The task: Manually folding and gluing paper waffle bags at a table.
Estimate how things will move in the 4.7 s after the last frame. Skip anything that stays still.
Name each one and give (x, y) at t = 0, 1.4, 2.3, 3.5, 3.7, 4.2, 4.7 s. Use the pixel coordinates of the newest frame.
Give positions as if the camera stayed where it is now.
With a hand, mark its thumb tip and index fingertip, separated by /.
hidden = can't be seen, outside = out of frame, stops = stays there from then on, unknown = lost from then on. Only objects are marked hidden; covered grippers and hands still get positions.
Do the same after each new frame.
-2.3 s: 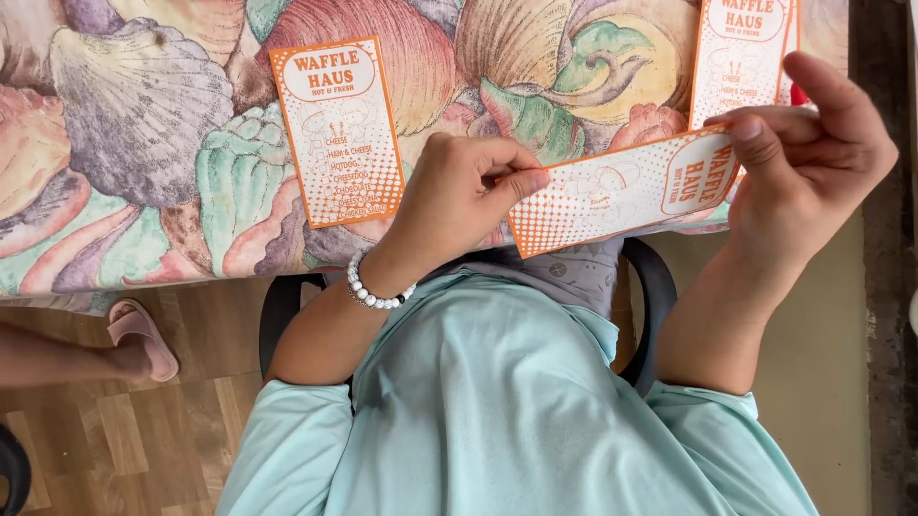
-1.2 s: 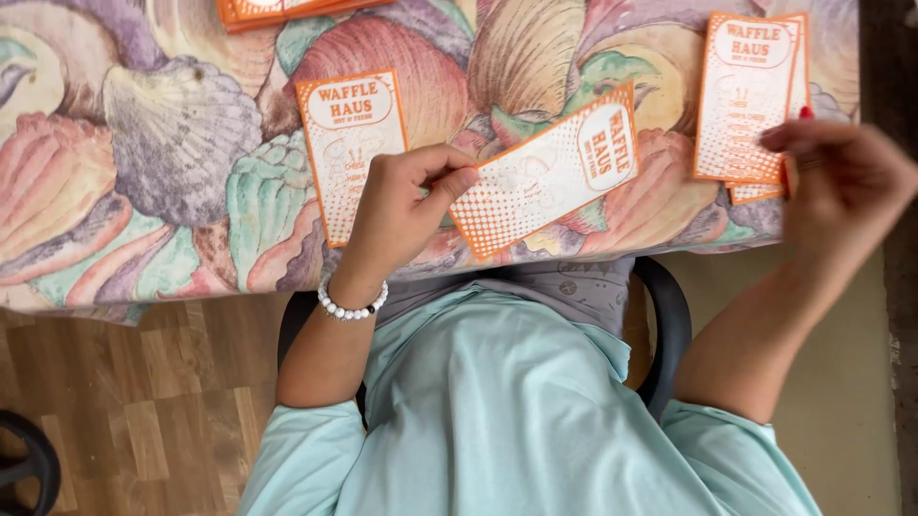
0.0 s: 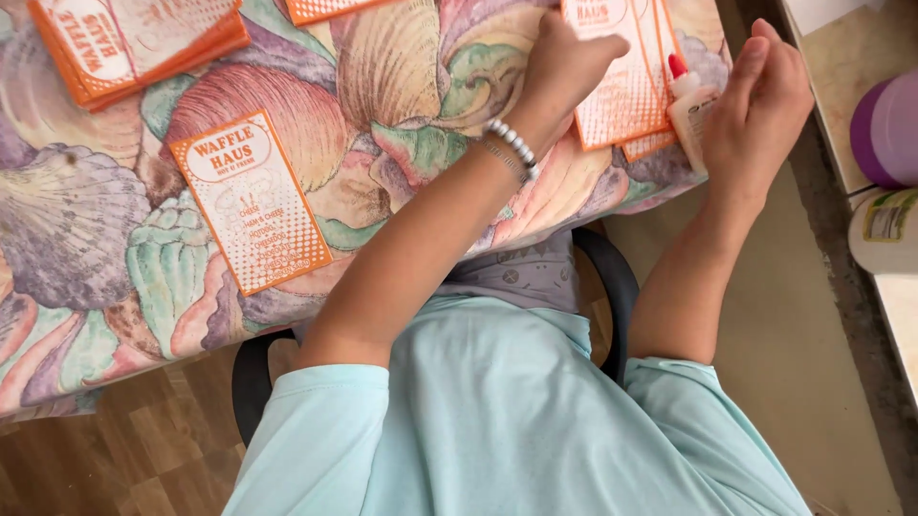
stack of paper waffle bags: (638, 83) (592, 56) (593, 70) stops
orange and white paper waffle bag: (250, 202) (250, 202) (250, 202) (250, 202) (250, 200) (239, 197) (401, 118)
white glue bottle with red cap: (694, 122) (694, 122) (694, 122) (694, 122) (688, 122) (712, 107) hidden
left hand: (623, 48)/(590, 34) (540, 91)/(530, 45) (525, 97)/(517, 104) (305, 262)/(295, 258) (318, 265)/(306, 248) (304, 241)/(310, 239) (451, 196)/(445, 191)
right hand: (761, 45)/(754, 26) (587, 83)/(611, 38) (576, 92)/(608, 26) (663, 117)/(705, 61) (669, 165)/(719, 112) (731, 120)/(740, 109) unknown

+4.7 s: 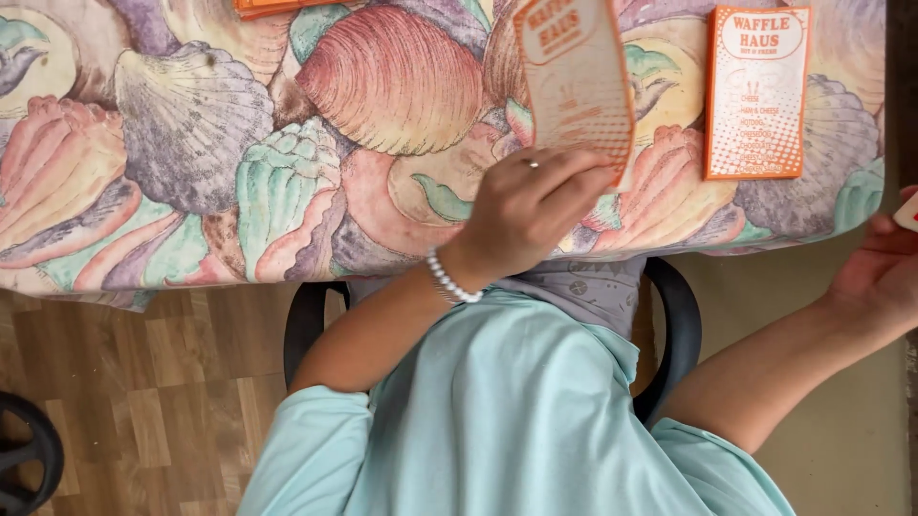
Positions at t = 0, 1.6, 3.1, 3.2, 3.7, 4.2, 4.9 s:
orange and white paper waffle bag: (577, 86) (555, 117) stops
white glue bottle with red cap: hidden (664, 181) (502, 173) (508, 170) (595, 167) (670, 159) (643, 169)
left hand: (604, 179)/(600, 172) (485, 259)/(477, 202) (476, 276)/(481, 215) stops

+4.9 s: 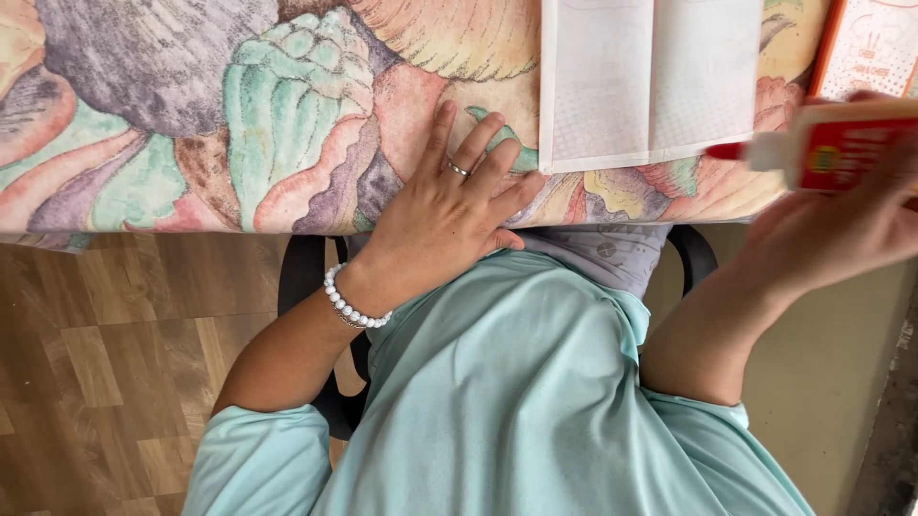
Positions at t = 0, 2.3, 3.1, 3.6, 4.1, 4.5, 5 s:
orange and white paper waffle bag: (651, 69) (651, 69) (651, 69) (651, 69) (651, 69) (644, 62) (670, 71)
white glue bottle with red cap: (839, 149) hidden outside outside outside outside outside
left hand: (519, 249)/(538, 178) (520, 254)/(524, 173) (548, 233)/(538, 175) (540, 231)/(529, 176) (543, 226)/(532, 181) (651, 39)/outside outside

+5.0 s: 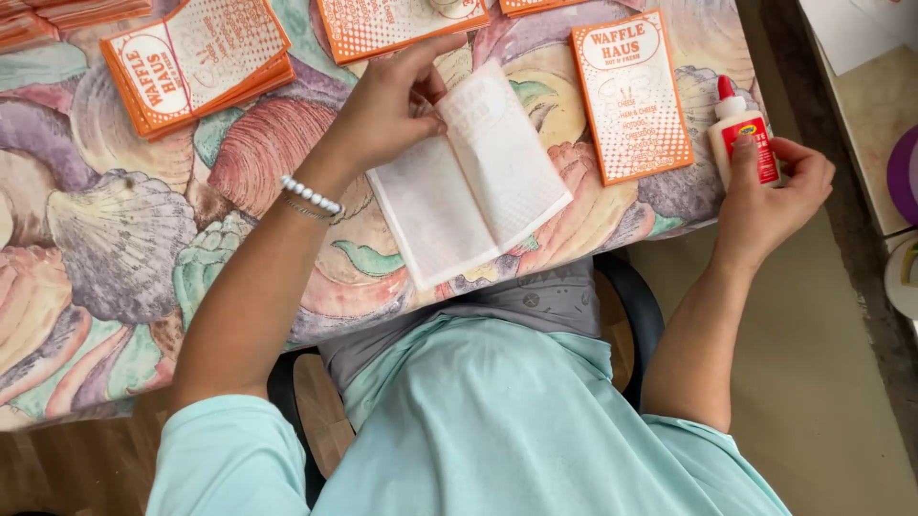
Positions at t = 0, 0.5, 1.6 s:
orange and white paper waffle bag: (468, 178) (489, 274) (474, 284)
white glue bottle with red cap: (743, 140) (735, 164) (735, 164)
left hand: (438, 126)/(468, 42) (389, 227)/(391, 201) (423, 278)/(416, 254)
right hand: (754, 142)/(778, 148) (553, 231)/(531, 157) (486, 259)/(547, 181)

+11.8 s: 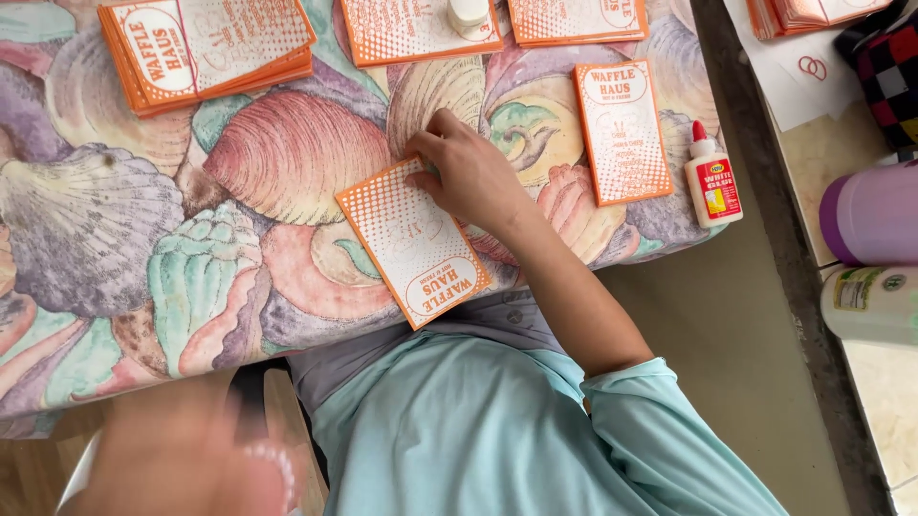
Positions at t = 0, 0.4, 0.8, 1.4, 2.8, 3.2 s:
orange and white paper waffle bag: (413, 241) (413, 248) (410, 251) (428, 283) (474, 240) (481, 226)
left hand: (296, 381)/(296, 386) (382, 225)/(347, 170) (375, 209)/(360, 200) (374, 259)/(377, 259) (419, 222)/(415, 211) (377, 222)/(378, 215)
right hand: (407, 179)/(409, 155) (422, 177)/(407, 152) (414, 184)/(409, 170) (457, 226)/(475, 170) (507, 231)/(534, 147) (553, 194)/(594, 143)

